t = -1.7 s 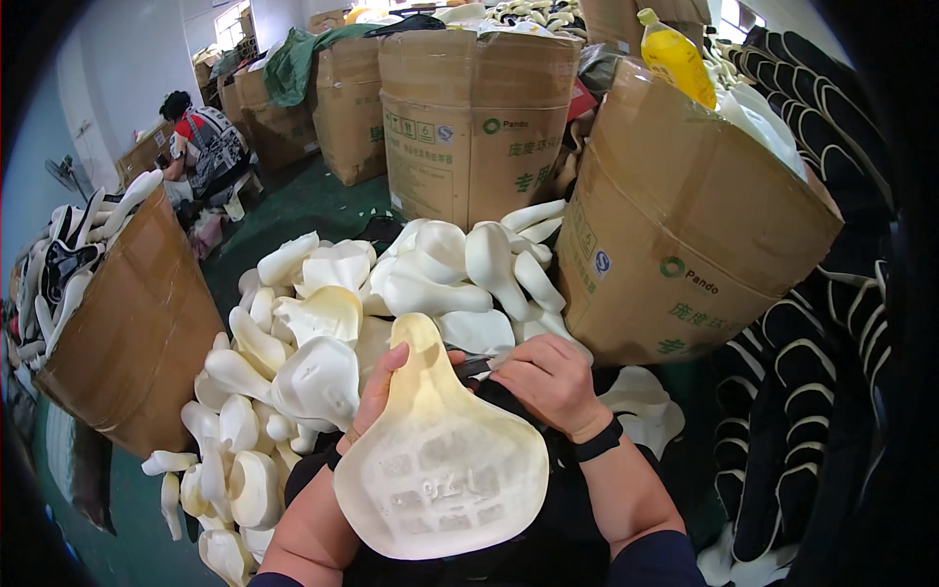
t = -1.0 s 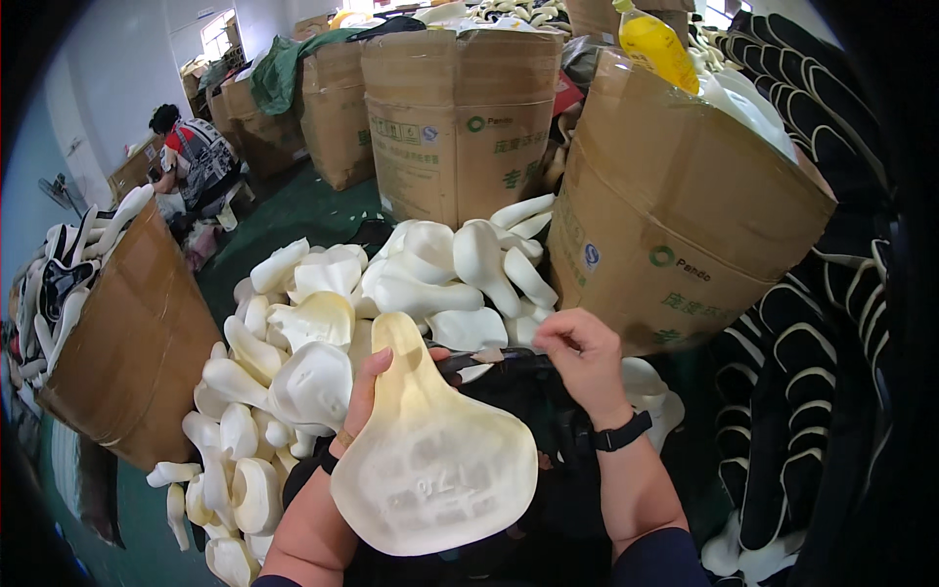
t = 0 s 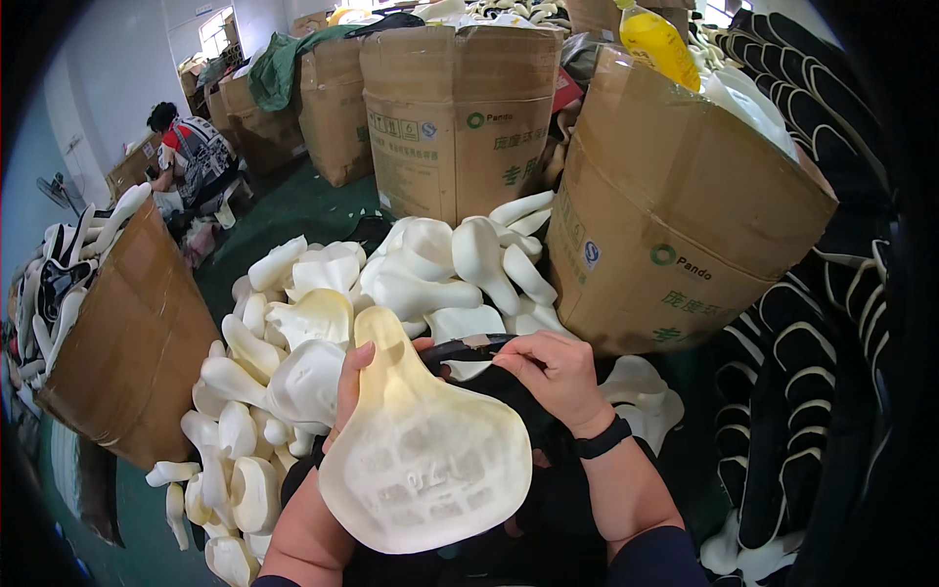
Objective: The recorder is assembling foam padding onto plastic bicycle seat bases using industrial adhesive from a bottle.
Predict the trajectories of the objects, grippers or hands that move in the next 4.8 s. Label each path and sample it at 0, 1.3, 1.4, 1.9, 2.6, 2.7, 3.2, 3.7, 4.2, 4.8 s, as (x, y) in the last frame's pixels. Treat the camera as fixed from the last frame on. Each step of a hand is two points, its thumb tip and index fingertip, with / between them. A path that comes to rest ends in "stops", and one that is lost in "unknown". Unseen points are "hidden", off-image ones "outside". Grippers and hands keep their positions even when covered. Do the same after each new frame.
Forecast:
yellowish foam saddle pad: (421, 448) (443, 424) (430, 431) (422, 439) (465, 459) (457, 434) (412, 433) (408, 435) (396, 441) (366, 418)
black plastic saddle base: (467, 349) (444, 318) (443, 317) (447, 307) (559, 281) (552, 276) (464, 400) (457, 403) (438, 403) (425, 382)
left hand: (369, 336)/(432, 343) (388, 364)/(416, 332) (353, 349)/(402, 328) (320, 347)/(390, 320) (396, 371)/(466, 354) (399, 351)/(448, 341) (380, 326)/(400, 306) (374, 328)/(402, 307) (418, 352)/(406, 308) (372, 338)/(379, 314)
right hand: (505, 358)/(513, 353) (517, 360)/(512, 371) (543, 331)/(535, 344) (547, 327)/(545, 331) (541, 318)/(539, 300) (608, 280)/(600, 273) (522, 359)/(520, 348) (518, 361)/(516, 351) (504, 360)/(505, 350) (480, 403)/(490, 333)

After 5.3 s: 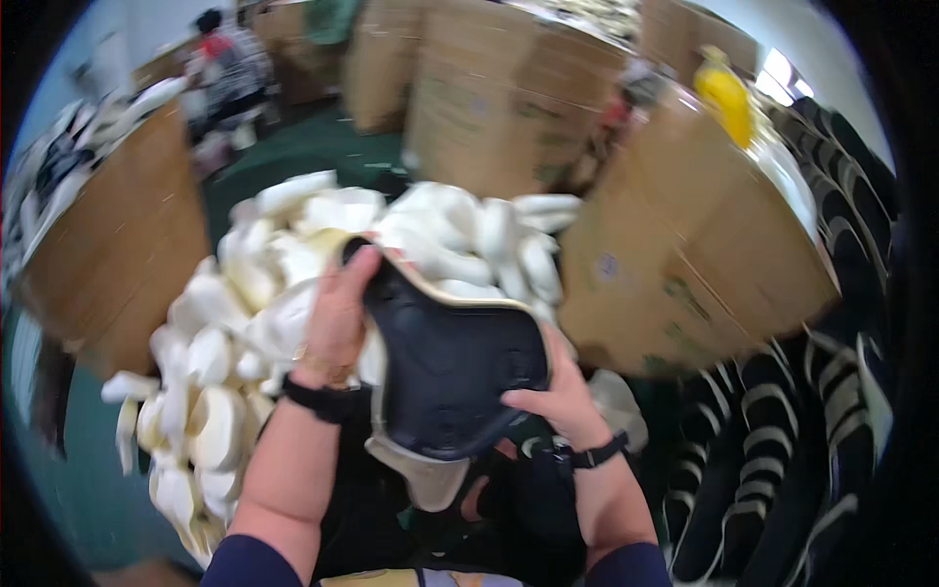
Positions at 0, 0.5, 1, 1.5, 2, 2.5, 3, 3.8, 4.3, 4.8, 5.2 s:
yellowish foam saddle pad: (448, 299) (687, 455) (657, 584) stops
black plastic saddle base: (448, 364) (662, 499) hidden hidden hidden hidden hidden hidden hidden hidden hidden
black saddle base with foam pad attached: hidden (554, 576) (554, 576) (536, 574) (603, 546) (603, 546) (603, 546) hidden hidden hidden hidden
white foam saddle pad: hidden (571, 445) (571, 445) (571, 445) (571, 445) (579, 447) (484, 404) (470, 407) (483, 397) (524, 359) (527, 361)
black plastic saddle base: hidden hidden hidden hidden hidden hidden (559, 430) (521, 407) (517, 395) (521, 384) (526, 383)
left hand: (368, 251)/(385, 240) (423, 287)/(442, 280) (413, 306)/(423, 303) (391, 344)/(388, 345) (411, 432)/(402, 428) (467, 447)/(460, 439) (482, 354)/(483, 363) (471, 360)/(471, 364) (476, 354)/(485, 359) (508, 364)/(495, 345) (506, 363)/(500, 352)
right hand: (504, 396)/(527, 315) (682, 514)/(717, 465) (610, 571)/(618, 561) outside/(532, 577) (601, 513)/(611, 498) (606, 440)/(607, 441) (564, 446)/(563, 451) (563, 402)/(558, 396) (559, 391)/(555, 386) (557, 384)/(559, 372) (556, 383)/(559, 368)

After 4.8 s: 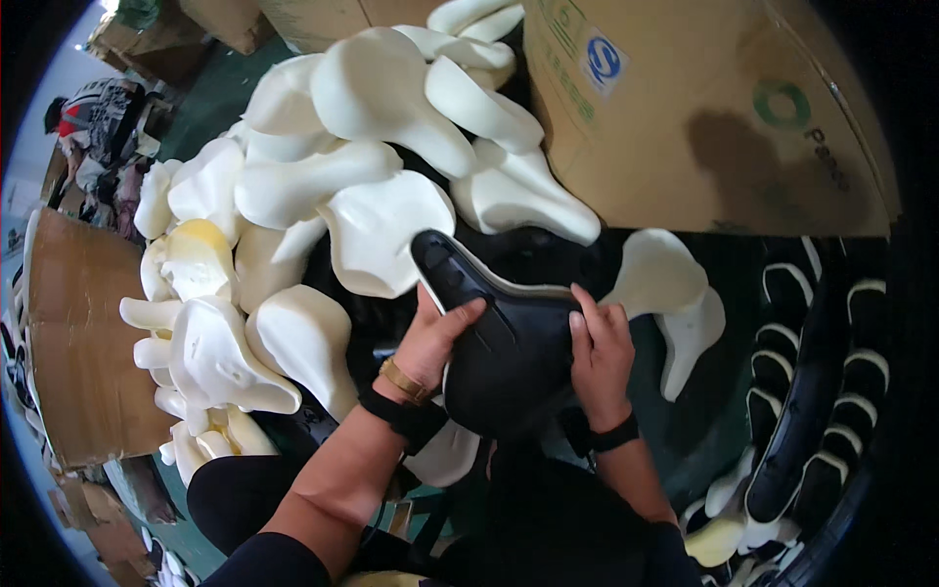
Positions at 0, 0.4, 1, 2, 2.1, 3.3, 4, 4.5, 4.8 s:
black plastic saddle base: (503, 345) (509, 352) (505, 357) (713, 500) stops
white foam saddle pad: (654, 274) (654, 274) (654, 274) (654, 274) (654, 274) (459, 356) (490, 335) (484, 346) (474, 366)
black plastic saddle base: (575, 271) (575, 271) (575, 271) (575, 271) (575, 271) (579, 291) (546, 303) stops
left hand: (479, 305)/(459, 264) (476, 303)/(470, 275) (472, 315)/(469, 276) (507, 390)/(507, 369) (509, 390)/(509, 369) (413, 317)/(440, 301) (446, 260)/(470, 249) (440, 259)/(485, 253) (489, 285)/(499, 266)
right hand: (577, 317)/(578, 291) (574, 316)/(575, 289) (555, 339)/(553, 317) (700, 327)/(723, 315) (701, 308)/(725, 299) (580, 334)/(580, 306) (543, 393)/(536, 358) (524, 402)/(516, 363) (519, 398)/(503, 366)

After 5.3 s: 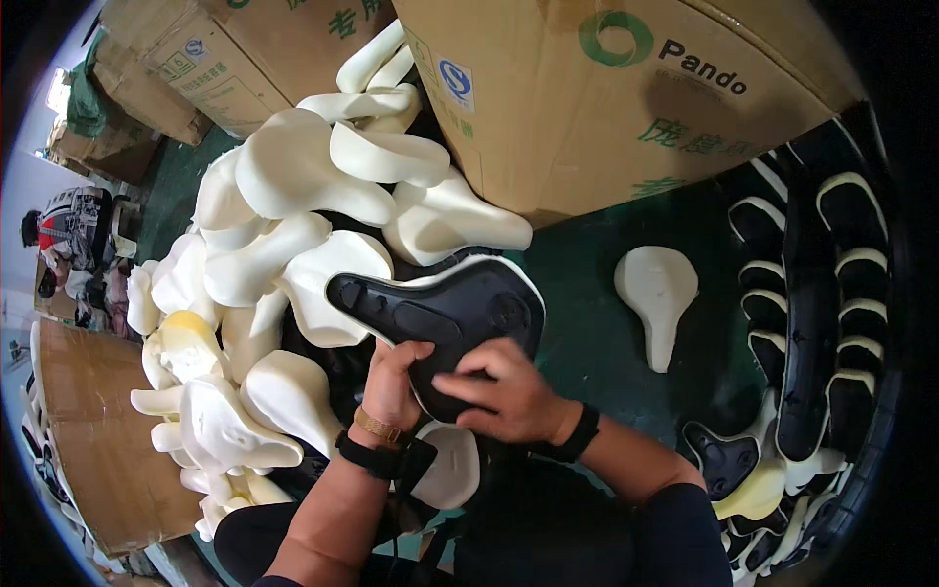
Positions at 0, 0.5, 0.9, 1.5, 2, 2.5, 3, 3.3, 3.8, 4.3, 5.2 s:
white foam saddle pad: (455, 266) (480, 269) (656, 533) hidden hidden hidden hidden hidden hidden hidden hidden
black plastic saddle base: (452, 320) (484, 328) (678, 489) hidden hidden hidden hidden hidden hidden hidden hidden
white foam saddle pad: (656, 293) (656, 293) (656, 293) (615, 280) (403, 400) (387, 402) (327, 389) (308, 399) (285, 419) (395, 346) hidden
black plastic saddle base: hidden hidden (442, 332) (442, 332) (442, 332) (545, 326) (448, 383) (433, 382) (422, 385) (425, 386) (691, 442)
white foam saddle pad: (446, 467) (446, 467) (446, 467) (446, 467) (446, 467) (446, 467) (446, 467) (446, 467) (446, 467) (446, 467) (422, 464)
left hand: (425, 345)/(438, 316) (463, 347)/(455, 316) (456, 409)/(456, 400) (427, 389)/(434, 387) (366, 355)/(363, 337) (328, 356)/(348, 346) (358, 316)/(409, 314) (363, 313)/(414, 303) (376, 329)/(390, 299) (404, 348)/(399, 310) (449, 487)/(441, 491)
right hand: (458, 424)/(443, 383) (534, 354)/(546, 307) (699, 461)/(700, 436) (620, 315)/(607, 312) (460, 360)/(460, 354) (594, 334)/(594, 321) (519, 343)/(512, 331) (504, 340)/(498, 329) (496, 339)/(491, 328) (480, 338)/(485, 305) (715, 401)/(723, 378)

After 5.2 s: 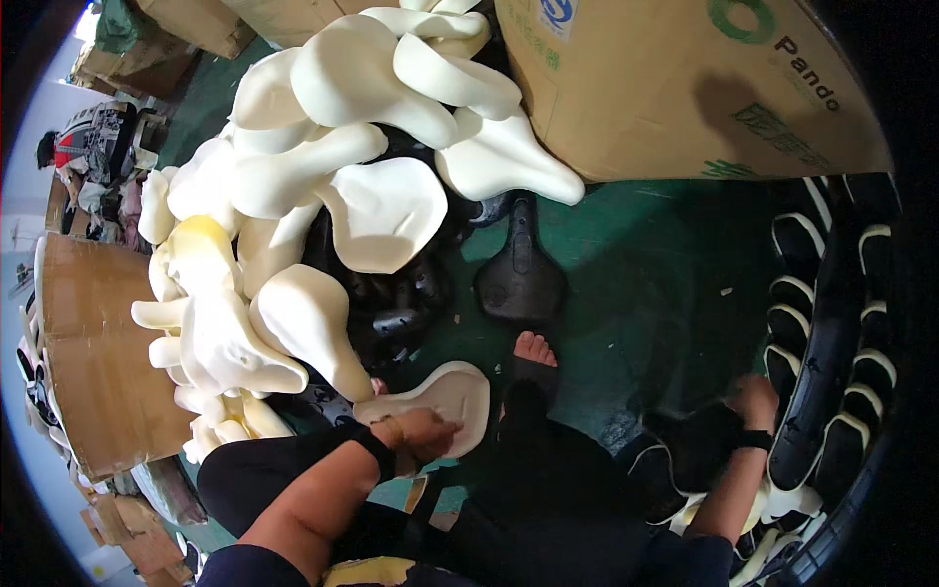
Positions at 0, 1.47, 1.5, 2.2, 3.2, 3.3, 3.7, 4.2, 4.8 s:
white foam saddle pad: (437, 408) (330, 509) (322, 508) (303, 553) (292, 530) (302, 530) hidden hidden hidden
black plastic saddle base: (519, 276) outside outside (291, 517) (339, 495) (345, 494) hidden hidden hidden
left hand: (458, 437)/(448, 439) (199, 409)/(240, 365) (205, 410)/(242, 370) (200, 452)/(251, 370) (263, 460)/(280, 434) (271, 463)/(286, 437) (120, 489)/(106, 449) (282, 365)/(282, 339) (289, 361)/(295, 339)
right hand: (730, 405)/(742, 385) outside outside (385, 565)/(325, 561) (420, 552)/(460, 491) (408, 549)/(431, 476) unknown

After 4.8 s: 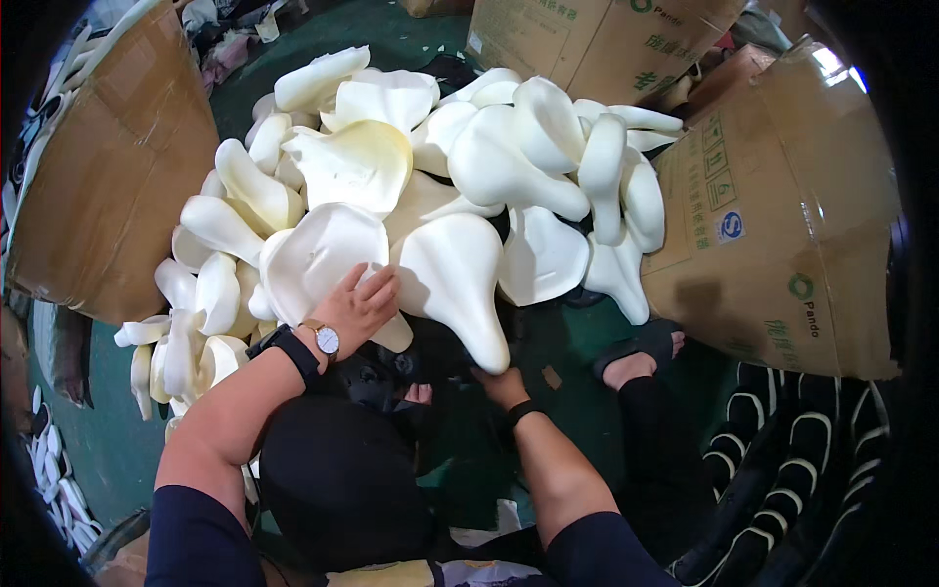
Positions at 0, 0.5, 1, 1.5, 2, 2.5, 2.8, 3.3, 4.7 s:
white foam saddle pad: (332, 261) (283, 180) (574, 377) (495, 468) (483, 475) (474, 488) (465, 488) (455, 467) hidden
black plastic saddle base: (462, 357) (612, 350) (713, 425) (578, 458) (564, 456) (552, 458) (545, 452) (536, 437) hidden
left hand: (375, 318)/(393, 301) (286, 169)/(227, 140) (482, 315)/(510, 310) (513, 370)/(514, 319) (499, 373)/(529, 326) (541, 410)/(527, 330) (551, 439)/(530, 322) (521, 418)/(535, 352) (434, 355)/(463, 346)
right hand: (470, 372)/(481, 356) (676, 340)/(669, 326) (749, 460)/(733, 429) (674, 456)/(669, 438) (665, 447)/(656, 429) (660, 448)/(658, 432) (654, 438)/(658, 419) (623, 430)/(614, 401) (456, 400)/(457, 403)

